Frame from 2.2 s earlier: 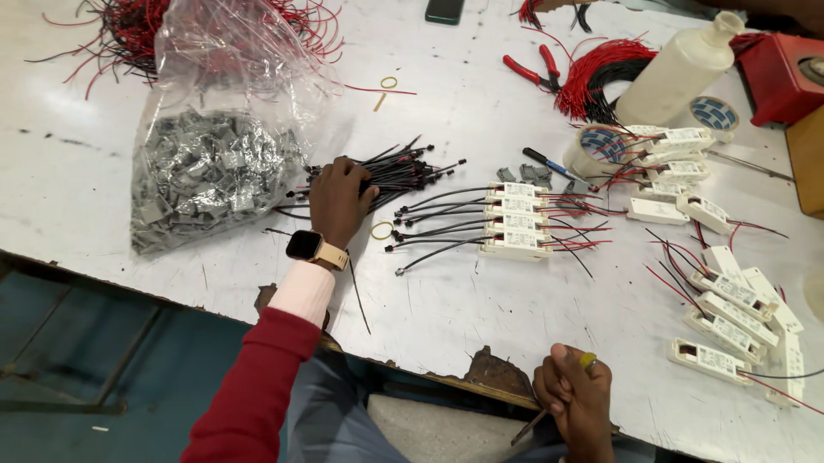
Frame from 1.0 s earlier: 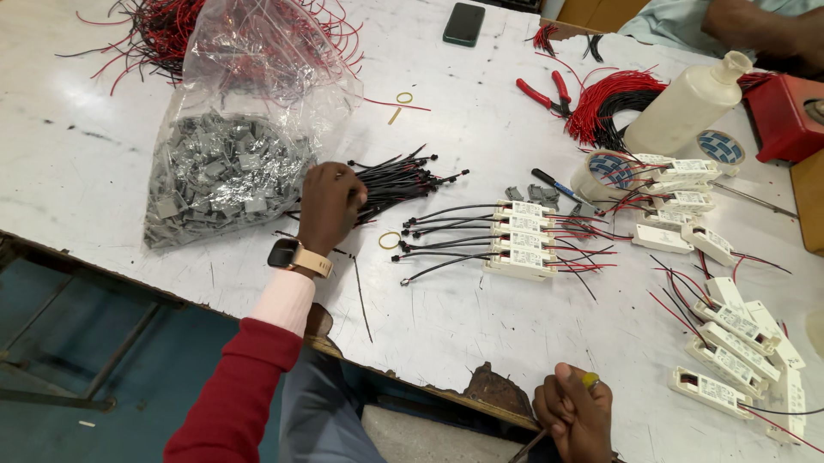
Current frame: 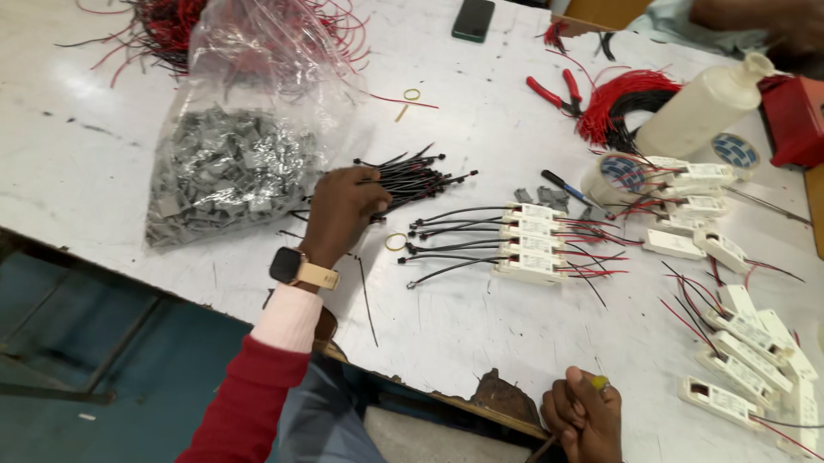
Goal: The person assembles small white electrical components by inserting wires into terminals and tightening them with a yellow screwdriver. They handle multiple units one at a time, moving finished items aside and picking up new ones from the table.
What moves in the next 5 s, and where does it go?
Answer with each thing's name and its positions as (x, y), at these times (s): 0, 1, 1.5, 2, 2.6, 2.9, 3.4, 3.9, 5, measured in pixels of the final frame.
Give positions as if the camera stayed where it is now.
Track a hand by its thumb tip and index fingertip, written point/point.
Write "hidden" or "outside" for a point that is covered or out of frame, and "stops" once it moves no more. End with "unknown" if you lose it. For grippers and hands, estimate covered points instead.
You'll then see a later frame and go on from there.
yellow-handled screwdriver: (579, 406) (569, 410) (579, 426) (681, 438) (580, 411) (594, 406) (696, 413) (638, 364) (583, 328)
white LED driver module: (721, 403) (721, 403) (721, 403) (721, 403) (550, 370) (552, 368) (550, 367) (548, 370) (537, 375)
black connector cable: (367, 184) (480, 389) (493, 398) (464, 388) (492, 361) (489, 372) (458, 364) (453, 361) (452, 358)
left hand: (384, 203)/(386, 198) (520, 393)/(519, 374) (518, 397)/(518, 384) (502, 388)/(502, 374) (535, 371)/(534, 364) (525, 371)/(524, 363) (516, 366)/(512, 362) stops
right hand: (576, 369)/(586, 410) (540, 379)/(530, 384) (542, 390)/(536, 388) (660, 411)/(651, 408) (561, 383)/(569, 368) (560, 376)/(552, 375) (780, 392)/(702, 437) (685, 336)/(664, 386) (610, 298)/(616, 353)

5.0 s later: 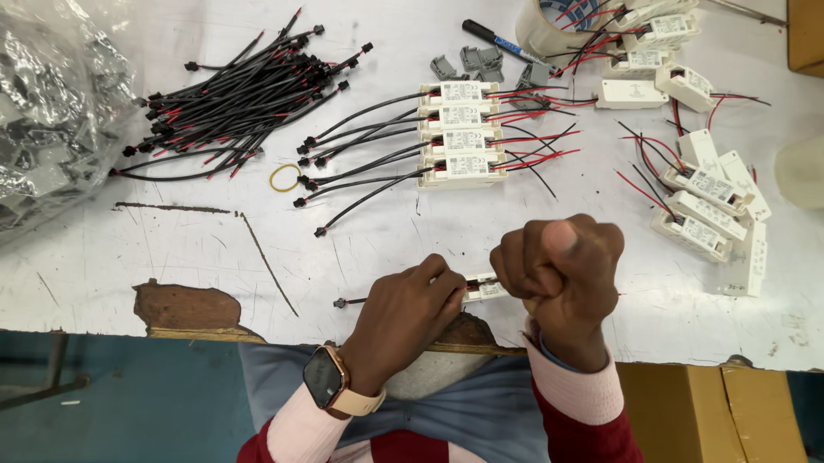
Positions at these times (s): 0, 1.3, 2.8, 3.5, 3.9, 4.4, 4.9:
yellow-handled screwdriver: (534, 264) (616, 297) (712, 275) (614, 302) (556, 311) (500, 292) (505, 291)
white LED driver module: (487, 287) (502, 286) (472, 191) (475, 195) (462, 203) stops
white LED driver module: (695, 234) (695, 234) (695, 234) (592, 281) (520, 293) (462, 278) (466, 278)
black connector cable: (386, 298) (383, 312) (381, 207) (377, 212) (341, 231) stops
left hand: (462, 297)/(454, 292) (471, 298)/(465, 281) (461, 229)/(464, 218) (468, 232)/(467, 222) (418, 191)/(419, 183) (233, 120)/(239, 116) (234, 141)/(231, 137)
right hand: (571, 225)/(575, 285) (686, 258)/(613, 319) (654, 263)/(668, 252) (578, 281)/(613, 258) (518, 293)/(532, 266) (453, 278)/(476, 256) (458, 276)/(481, 252)

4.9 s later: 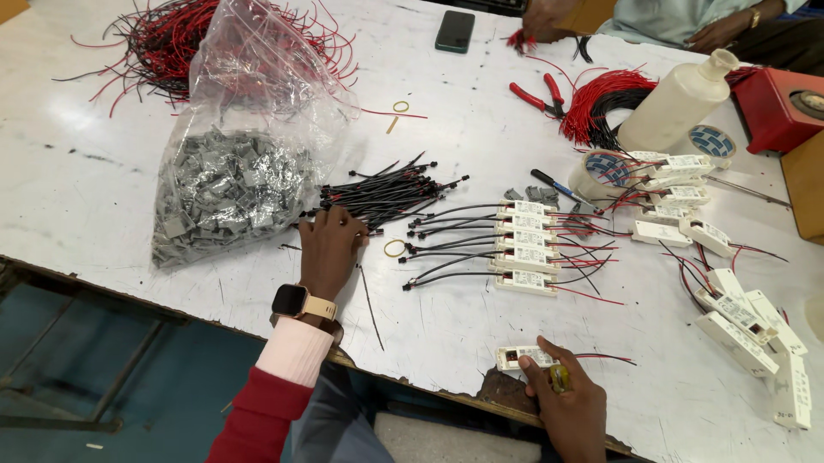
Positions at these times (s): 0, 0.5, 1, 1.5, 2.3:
yellow-handled screwdriver: (560, 379) outside (657, 443) (624, 417) (673, 408)
white LED driver module: (527, 359) (543, 364) (543, 364) (543, 364) (535, 362)
black connector cable: hidden (341, 220) (439, 344) (508, 381) (479, 371)
left hand: (364, 235)/(363, 233) (361, 198)/(360, 197) (472, 333)/(474, 321) (543, 385)/(544, 366) (498, 369)/(493, 367)
right hand: (519, 358)/(538, 344) (629, 411)/(612, 376) (737, 453)/(705, 417) (586, 374)/(566, 374) (748, 374)/(700, 432)

